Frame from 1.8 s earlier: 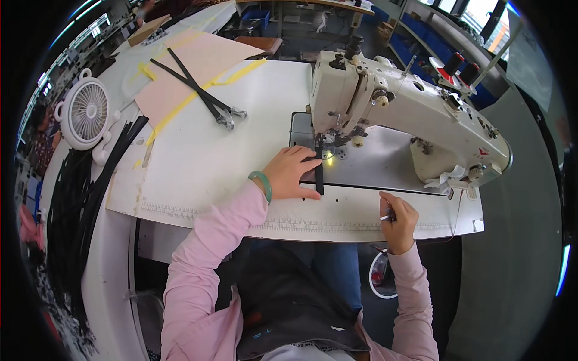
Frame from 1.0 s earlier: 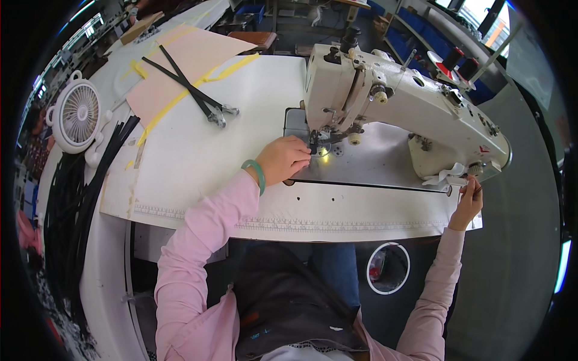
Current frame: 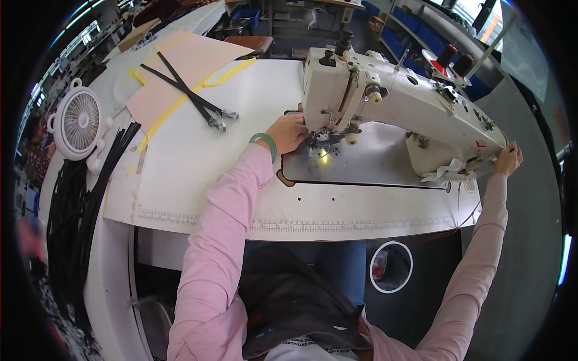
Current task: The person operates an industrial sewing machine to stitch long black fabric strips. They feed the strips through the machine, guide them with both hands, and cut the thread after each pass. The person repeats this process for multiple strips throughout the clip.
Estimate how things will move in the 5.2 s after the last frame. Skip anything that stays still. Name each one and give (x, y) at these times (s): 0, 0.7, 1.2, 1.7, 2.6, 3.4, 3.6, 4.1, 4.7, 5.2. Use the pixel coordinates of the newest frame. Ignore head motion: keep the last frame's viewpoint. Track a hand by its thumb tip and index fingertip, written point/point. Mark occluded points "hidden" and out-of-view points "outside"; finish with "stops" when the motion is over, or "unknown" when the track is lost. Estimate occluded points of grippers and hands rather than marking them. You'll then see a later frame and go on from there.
black strap with metal clasp: (307, 134) (261, 99) (259, 99) (268, 96) (254, 95) (261, 94) (261, 126) (276, 133) (283, 224) (321, 258)
sewing machine handwheel: (506, 147) (507, 149) (505, 148) (516, 153) (501, 144) (506, 150) stops
left hand: (302, 137)/(307, 135) (303, 149)/(298, 148) (302, 147)/(299, 145) (305, 147)/(303, 144) (300, 145)/(297, 141) (300, 149)/(292, 143) (309, 182)/(308, 181) (319, 178)/(314, 174) (316, 242)/(316, 241) (315, 292)/(314, 287)
right hand: (513, 143)/(518, 143) (507, 155)/(502, 155) (502, 160)/(497, 157) (512, 151)/(509, 153) (506, 150)/(503, 147) (501, 163)/(495, 157) (499, 162)/(494, 160) (471, 179)/(462, 176) (339, 211)/(329, 201) (324, 214)/(317, 207)

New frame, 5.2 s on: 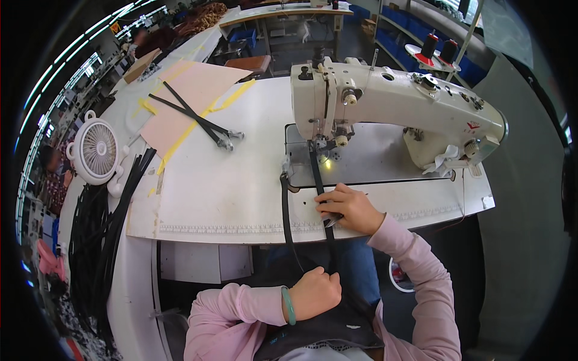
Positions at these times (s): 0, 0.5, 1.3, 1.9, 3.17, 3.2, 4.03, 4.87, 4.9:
black strap with metal clasp: (331, 257) (329, 246) (329, 228) (324, 227) (319, 168) (320, 169) (317, 176) (315, 164) (315, 164)
small metal thread snips: (331, 219) (331, 230) (333, 222) (328, 222) (339, 218) (338, 219) (334, 223) (338, 201) (338, 199)
left hand: (328, 291)/(327, 286) (322, 268)/(316, 264) (313, 188)/(314, 170) (309, 189)/(309, 166) (319, 187)/(317, 165) (319, 187)/(316, 165) (314, 188)/(312, 168) (308, 179)/(314, 172) (307, 179)/(314, 171)
right hand: (330, 215)/(322, 209) (330, 224)/(327, 220) (330, 220)/(323, 213) (327, 218)/(320, 210) (330, 217)/(323, 209) (330, 216)/(323, 209) (330, 220)/(323, 213) (342, 202)/(324, 189) (342, 200)/(324, 187)

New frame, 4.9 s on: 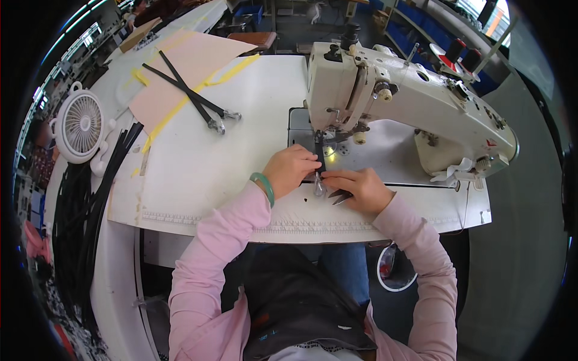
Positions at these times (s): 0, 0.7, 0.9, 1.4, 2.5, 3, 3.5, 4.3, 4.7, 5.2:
black strap with metal clasp: (320, 155) (318, 147) (326, 145) (323, 145) (319, 142) (322, 143) (320, 142) (324, 145) (320, 144) (307, 135)
small metal thread snips: (341, 197) (517, 166) hidden hidden hidden hidden hidden hidden (485, 179) hidden
left hand: (308, 171)/(317, 163) (314, 163)/(314, 154) (319, 162)/(323, 153) (312, 161)/(316, 152) (313, 158)/(318, 149) (311, 158)/(316, 149) (310, 157)/(314, 150) (312, 157)/(314, 153) (312, 156)/(315, 150) (290, 142)/(295, 136)
right hand: (345, 198)/(328, 183) (515, 152)/(514, 143) (527, 147)/(527, 146) (512, 152)/(508, 152) (515, 149)/(510, 151) (516, 146)/(513, 147) (512, 154)/(506, 153) (512, 151)/(507, 150) (505, 164)/(501, 161) (516, 138)/(514, 140)

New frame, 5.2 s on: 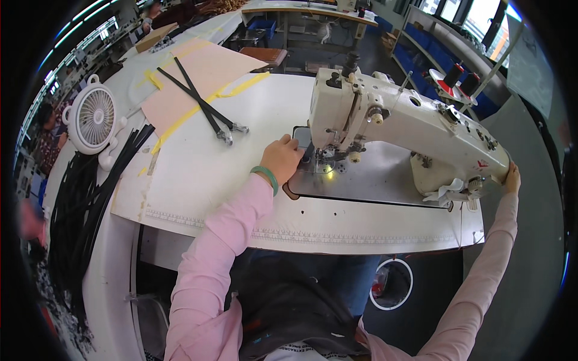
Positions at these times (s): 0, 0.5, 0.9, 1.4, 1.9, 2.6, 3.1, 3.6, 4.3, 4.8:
black strap with metal clasp: (308, 152) (307, 124) (297, 109) (297, 109) (297, 109) hidden hidden hidden hidden hidden
black strap with metal clasp: (201, 101) (201, 101) (201, 101) (193, 102) (199, 169) (293, 225) (311, 217) (307, 212) (315, 208) (315, 212)
small metal thread snips: hidden hidden hidden (444, 202) (317, 241) hidden hidden hidden hidden hidden
left hand: (294, 158)/(299, 153) (296, 141)/(301, 136) (279, 130)/(291, 116) (237, 137)/(241, 127) (303, 218)/(291, 212) (278, 161)/(280, 145) (305, 188)/(311, 168) (314, 187)/(312, 177) (311, 179)/(319, 166) (311, 182)/(319, 168)
right hand: (513, 161)/(511, 163) (511, 159)/(510, 162) (505, 184)/(501, 181) (461, 191)/(446, 188) (314, 247)/(293, 231) (303, 291)/(305, 289) (304, 281)/(306, 278) (506, 184)/(503, 180) (512, 151)/(511, 154) (514, 159)/(510, 161)

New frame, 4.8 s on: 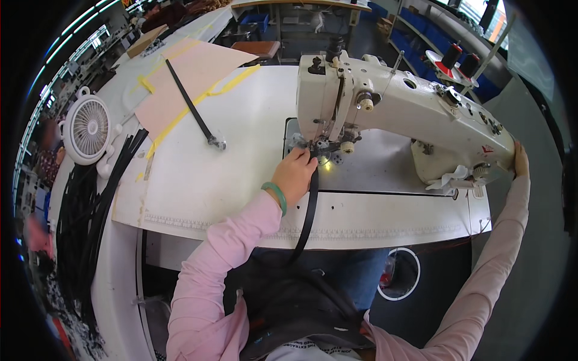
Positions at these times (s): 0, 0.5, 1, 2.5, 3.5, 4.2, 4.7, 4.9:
sewing machine handwheel: (514, 153) (517, 153) (515, 153) (526, 160) (506, 147) (520, 154) (516, 152) (513, 153)
right hand: (517, 142)/(514, 144) (518, 157)/(513, 157) (516, 154)/(511, 157) (512, 175)/(507, 173) (510, 155)/(508, 153) (521, 147)/(521, 150) (514, 159)/(509, 159) (510, 166)/(504, 161)

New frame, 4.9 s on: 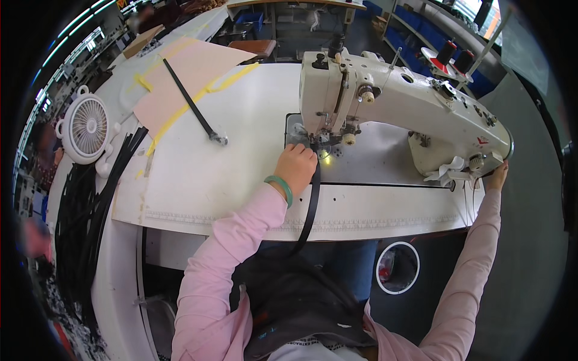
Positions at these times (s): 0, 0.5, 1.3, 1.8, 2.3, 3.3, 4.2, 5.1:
black strap with metal clasp: hidden hidden hidden hidden hidden (279, 105) (182, 78) hidden
black strap with metal clasp: (314, 199) (313, 200) (320, 203) (320, 198) (320, 186) (318, 207) (320, 176) (318, 197)
small metal thread snips: hidden hidden (356, 227) (332, 225) (344, 215) (310, 143) (332, 212) (326, 219)
left hand: (307, 167)/(312, 159) (305, 168)/(309, 160) (306, 174)/(313, 168) (302, 168)/(311, 161) (313, 111)/(305, 98) (287, 166)/(287, 141) (94, 166)/(94, 154) (296, 183)/(302, 173)
right hand: (507, 159)/(501, 155) (511, 148)/(508, 148) (347, 216)/(343, 206) (324, 222)/(318, 212) (326, 218)/(322, 192) (308, 158)/(311, 152) (328, 207)/(320, 201) (324, 217)/(320, 209)

